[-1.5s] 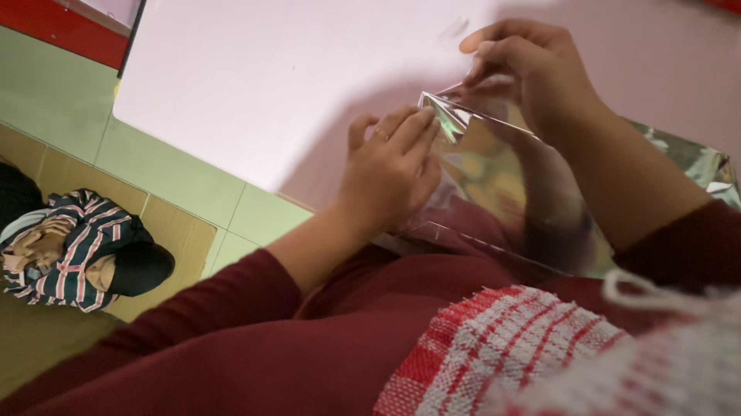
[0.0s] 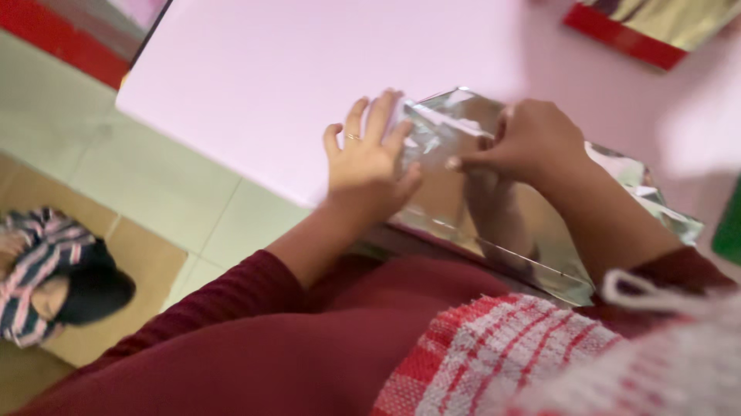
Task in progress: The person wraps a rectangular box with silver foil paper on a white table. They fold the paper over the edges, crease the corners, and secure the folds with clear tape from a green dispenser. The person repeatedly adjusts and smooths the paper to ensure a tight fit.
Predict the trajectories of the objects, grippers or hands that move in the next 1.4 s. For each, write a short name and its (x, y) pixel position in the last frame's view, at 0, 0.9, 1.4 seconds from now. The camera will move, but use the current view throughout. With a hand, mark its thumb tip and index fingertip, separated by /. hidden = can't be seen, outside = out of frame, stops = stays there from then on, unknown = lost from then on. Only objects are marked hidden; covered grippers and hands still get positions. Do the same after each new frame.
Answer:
large silver foil-wrapped box: (521, 202) (519, 179) (512, 175)
left hand: (414, 169)/(405, 120) (385, 68)/(393, 67) (403, 47)/(403, 63)
right hand: (463, 169)/(507, 159) (691, 188)/(675, 173) (655, 207)/(643, 178)

